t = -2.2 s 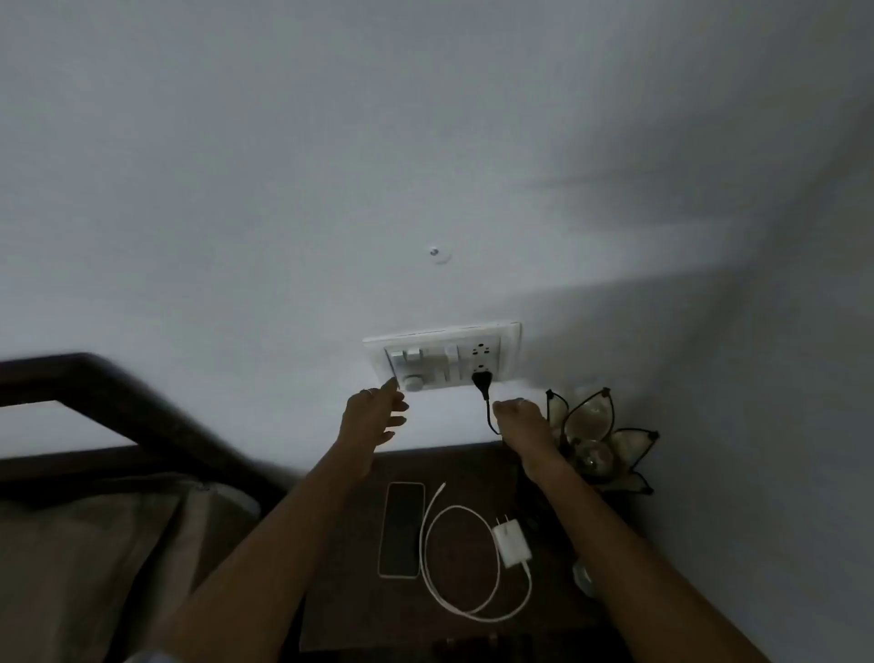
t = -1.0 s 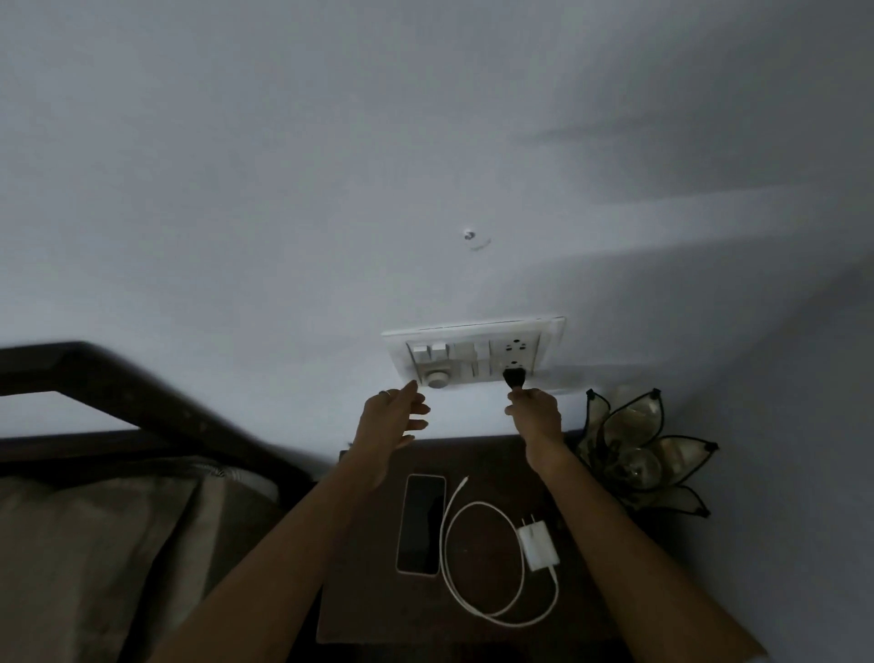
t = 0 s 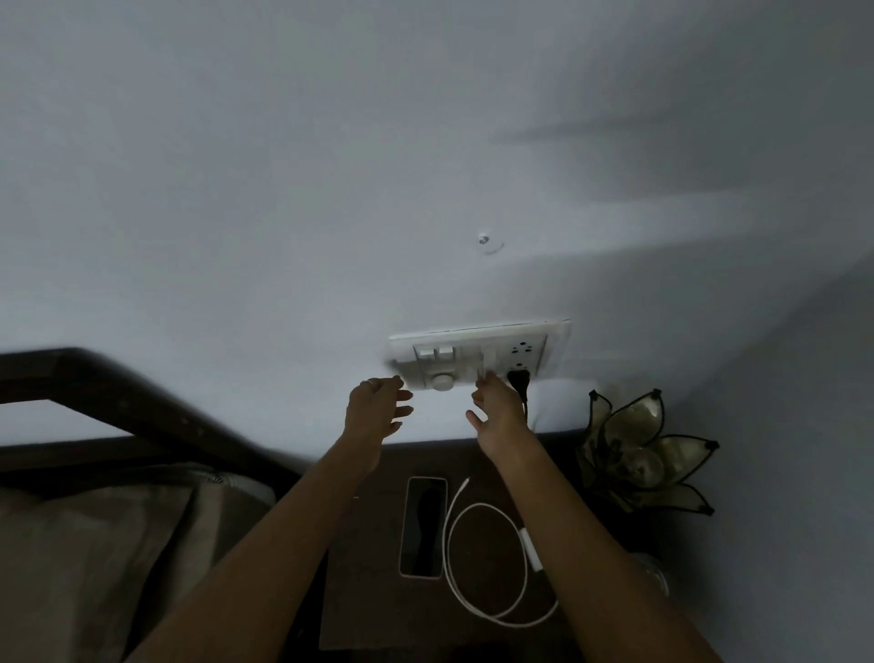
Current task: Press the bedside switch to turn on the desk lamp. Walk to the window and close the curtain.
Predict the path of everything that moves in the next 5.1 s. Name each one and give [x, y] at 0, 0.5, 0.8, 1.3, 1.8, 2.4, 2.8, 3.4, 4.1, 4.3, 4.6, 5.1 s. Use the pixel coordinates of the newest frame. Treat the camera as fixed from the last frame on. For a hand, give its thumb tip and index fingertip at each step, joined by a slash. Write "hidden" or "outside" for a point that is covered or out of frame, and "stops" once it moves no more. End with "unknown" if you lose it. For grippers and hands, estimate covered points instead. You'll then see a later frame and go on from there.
left hand: [399, 379]/[404, 386] [382, 388]/[394, 397] [377, 392]/[388, 404] [358, 387]/[372, 398] [337, 395]/[348, 409] [341, 388]/[355, 398] [343, 390]/[350, 394] [240, 354]/[244, 342] outside unknown
right hand: [484, 379]/[474, 379] [477, 399]/[477, 395] [475, 429]/[470, 419] [423, 412]/[426, 389] [407, 382]/[417, 368] [382, 356]/[382, 350] [414, 383]/[412, 372] [415, 390]/[425, 328] outside outside unknown

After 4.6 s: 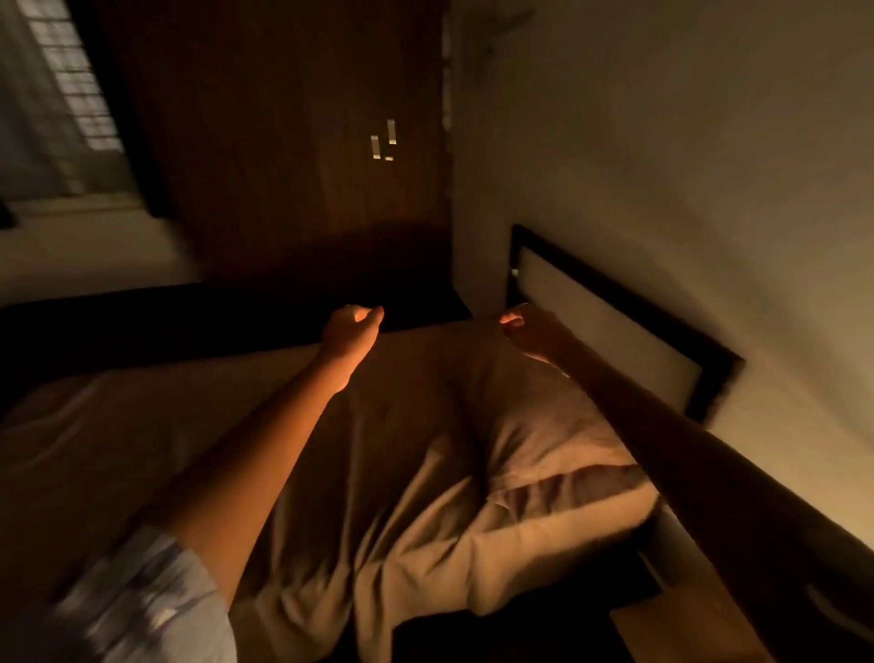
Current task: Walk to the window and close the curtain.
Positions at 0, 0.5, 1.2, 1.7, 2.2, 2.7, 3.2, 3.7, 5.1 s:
left hand: [380, 308]/[388, 323] outside unknown
right hand: [509, 333]/[503, 326] [25, 373]/[29, 363] outside unknown

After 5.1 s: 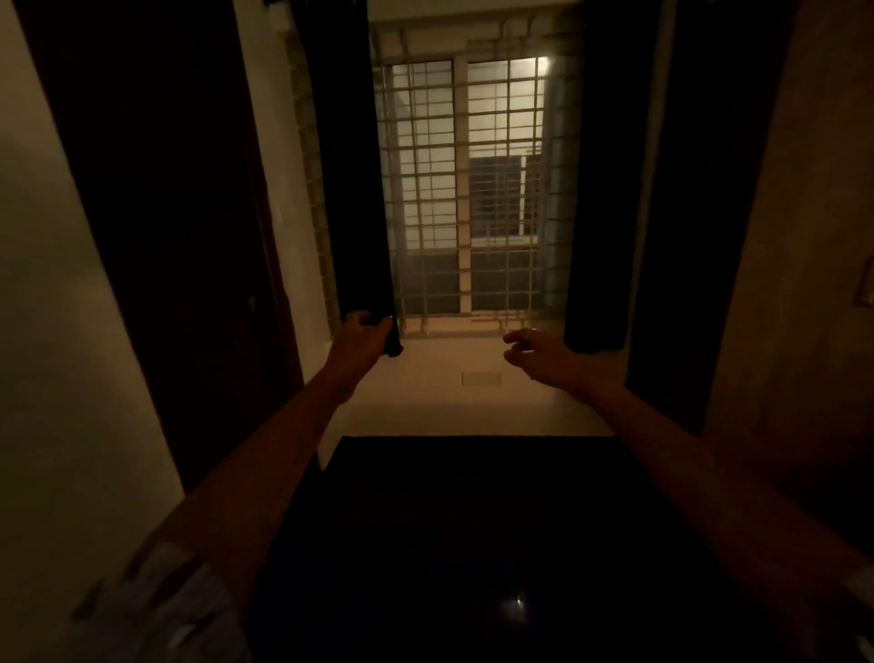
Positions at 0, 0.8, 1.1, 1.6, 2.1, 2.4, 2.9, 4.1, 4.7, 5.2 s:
dark blue curtain panel: [352, 178] [352, 178] [352, 178] [352, 178] [352, 178] [352, 178] [388, 197] [442, 183] [433, 194] [478, 240]
left hand: [387, 309]/[367, 311] [417, 260]/[393, 253] [414, 257]/[396, 254] [394, 239]/[379, 235] [383, 222]/[365, 209] [379, 208]/[362, 196] [387, 197]/[378, 184] [500, 158]/[503, 138] [484, 177]/[496, 163] [520, 202]/[525, 192]
right hand: [498, 347]/[499, 336] [467, 274]/[468, 271] [457, 269]/[457, 266] [428, 256]/[429, 252] [397, 241]/[398, 238] [378, 231]/[385, 226] [384, 215]/[380, 220] [482, 205]/[478, 203] [463, 220]/[462, 222] [517, 232]/[522, 231]

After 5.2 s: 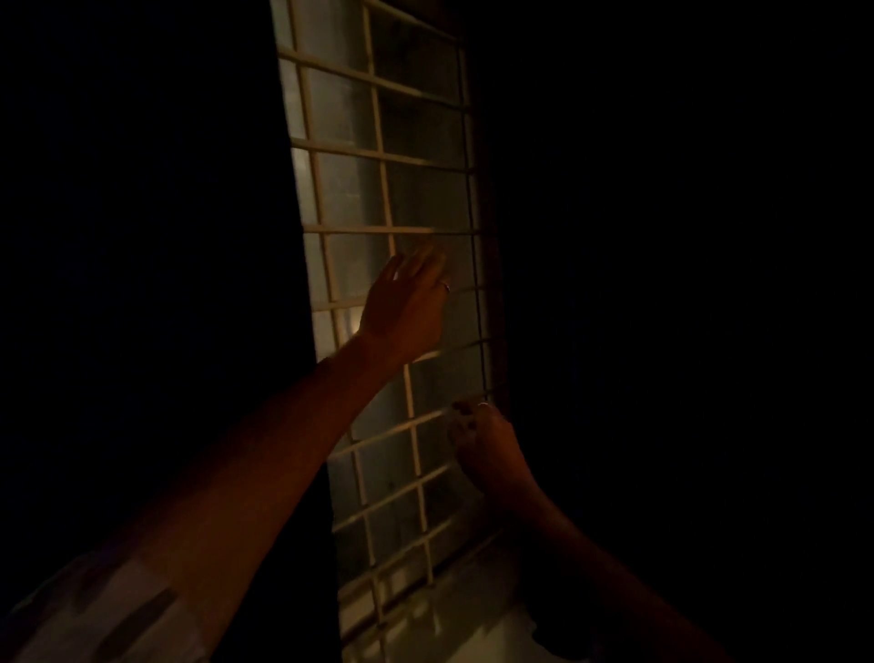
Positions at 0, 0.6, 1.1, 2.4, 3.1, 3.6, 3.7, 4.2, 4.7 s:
dark blue curtain panel: [594, 321] [594, 321] [579, 297] [378, 262] [375, 293] [428, 338] stops
left hand: [433, 317]/[440, 284] [562, 294]/[539, 256] [571, 280]/[523, 245] outside [43, 255]/[24, 158] [182, 399]/[225, 334] [223, 424]/[258, 371] [463, 472]/[479, 420] [786, 585]/[756, 511]
right hand: [457, 418]/[458, 408] [579, 388]/[595, 364] [550, 385]/[552, 379] unknown

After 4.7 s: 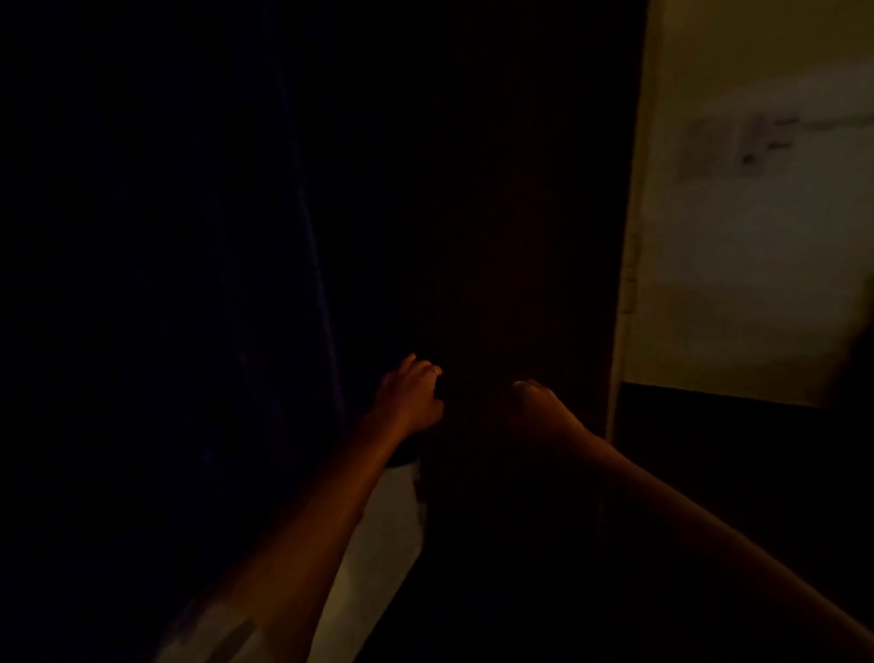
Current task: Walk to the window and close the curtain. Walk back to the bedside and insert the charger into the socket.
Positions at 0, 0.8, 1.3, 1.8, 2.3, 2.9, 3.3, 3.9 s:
left hand: [441, 397]/[438, 360] [780, 452]/[754, 390] outside unknown
right hand: [499, 410]/[500, 406] outside outside unknown

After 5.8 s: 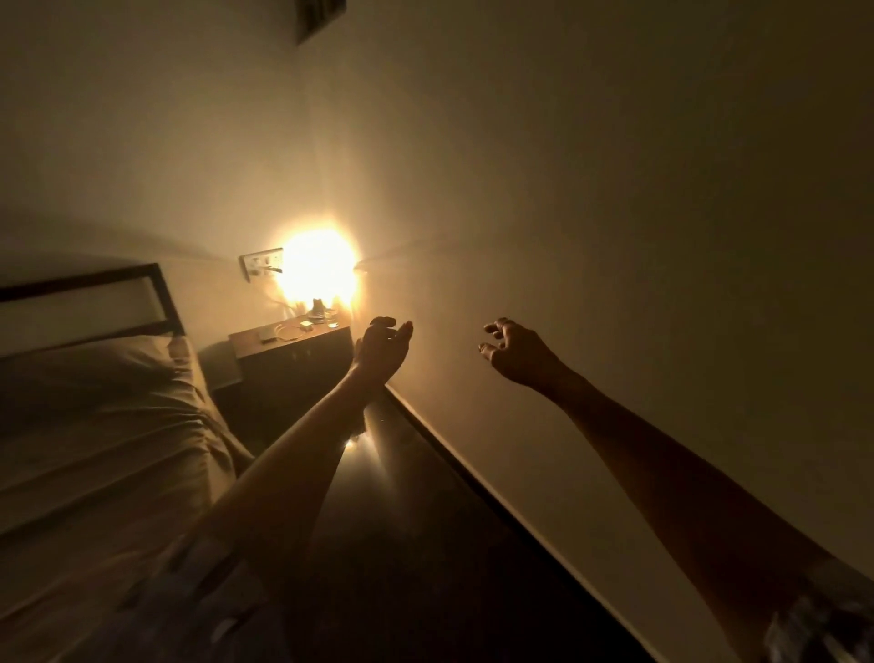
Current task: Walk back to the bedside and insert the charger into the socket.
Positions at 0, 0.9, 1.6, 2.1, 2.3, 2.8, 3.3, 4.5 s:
left hand: [409, 324]/[398, 329] [323, 247]/[316, 256] [274, 235]/[269, 243] [266, 225]/[259, 233] [262, 226]/[256, 234] [247, 232]/[241, 240] [251, 238]/[247, 247] [261, 273]/[261, 280]

